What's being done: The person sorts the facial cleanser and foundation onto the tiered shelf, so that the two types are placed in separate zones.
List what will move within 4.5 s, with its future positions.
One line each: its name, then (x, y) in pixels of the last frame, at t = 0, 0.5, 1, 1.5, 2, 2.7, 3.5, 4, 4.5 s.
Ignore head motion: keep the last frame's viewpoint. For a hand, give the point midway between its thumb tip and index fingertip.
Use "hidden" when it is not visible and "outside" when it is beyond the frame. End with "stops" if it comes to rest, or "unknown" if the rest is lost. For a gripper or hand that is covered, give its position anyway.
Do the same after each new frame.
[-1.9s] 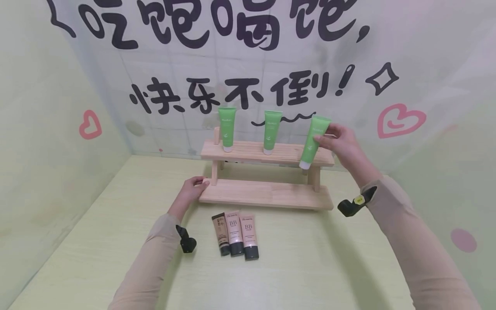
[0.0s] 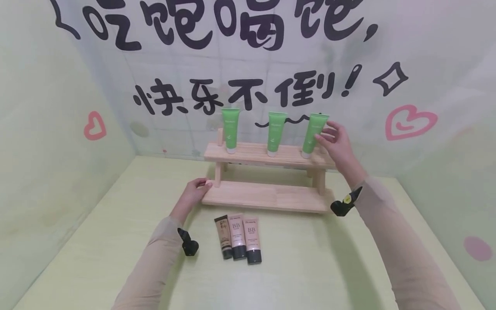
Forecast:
right hand: (324, 127) (324, 145) (303, 174) (284, 197) (278, 206) (263, 221) (254, 235) (251, 235) (254, 233)

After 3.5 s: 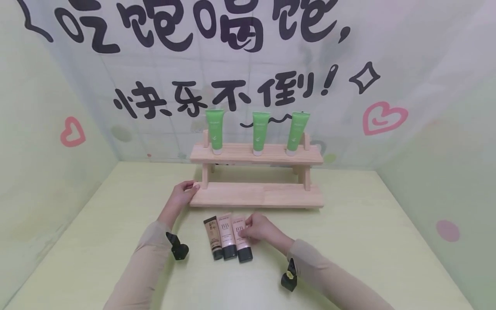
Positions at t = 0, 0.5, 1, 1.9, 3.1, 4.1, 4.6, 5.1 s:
pink BB cream tube: (242, 238) (241, 238) (243, 236) (242, 227) (230, 210) (221, 190) (219, 180) (216, 179)
right hand: (243, 234) (240, 234) (243, 231) (241, 221) (229, 203) (223, 184) (222, 174) (218, 176)

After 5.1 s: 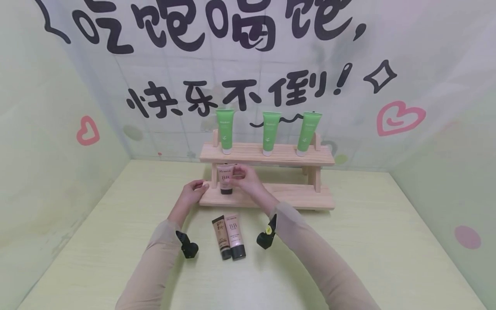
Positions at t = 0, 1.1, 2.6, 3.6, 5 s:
pink BB cream tube: (235, 236) (235, 236) (235, 236) (234, 236) (246, 225)
right hand: (228, 175) (234, 184) (237, 223) (232, 234) (243, 221)

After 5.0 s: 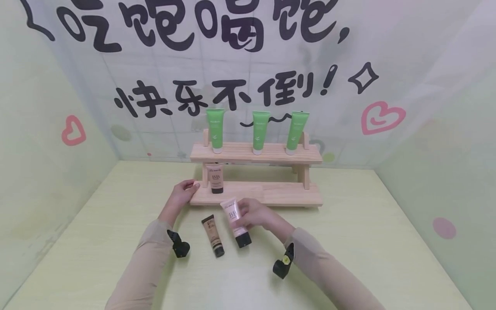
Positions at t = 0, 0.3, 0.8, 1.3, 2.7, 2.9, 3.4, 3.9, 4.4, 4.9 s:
pink BB cream tube: (236, 223) (241, 217) (247, 206) (257, 187) (262, 178) stops
right hand: (234, 218) (239, 213) (246, 205) (257, 185) (262, 178) (264, 178) (268, 186) (257, 197) (239, 212) (222, 225)

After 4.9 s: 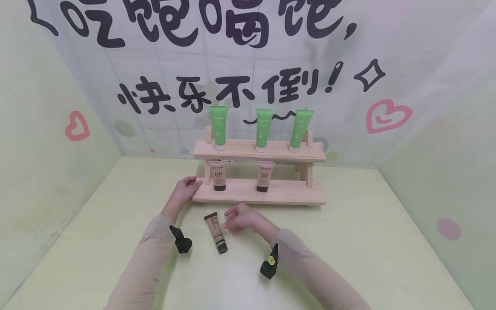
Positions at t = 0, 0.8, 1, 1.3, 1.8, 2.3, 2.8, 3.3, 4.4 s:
tan foundation tube with black ends: (216, 232) (214, 233) (215, 232) (216, 231) (225, 231) (243, 229) (258, 226) (275, 215) (295, 177)
right hand: (224, 222) (213, 237) (213, 236) (215, 232) (225, 231) (243, 229) (258, 227) (276, 218) (297, 177)

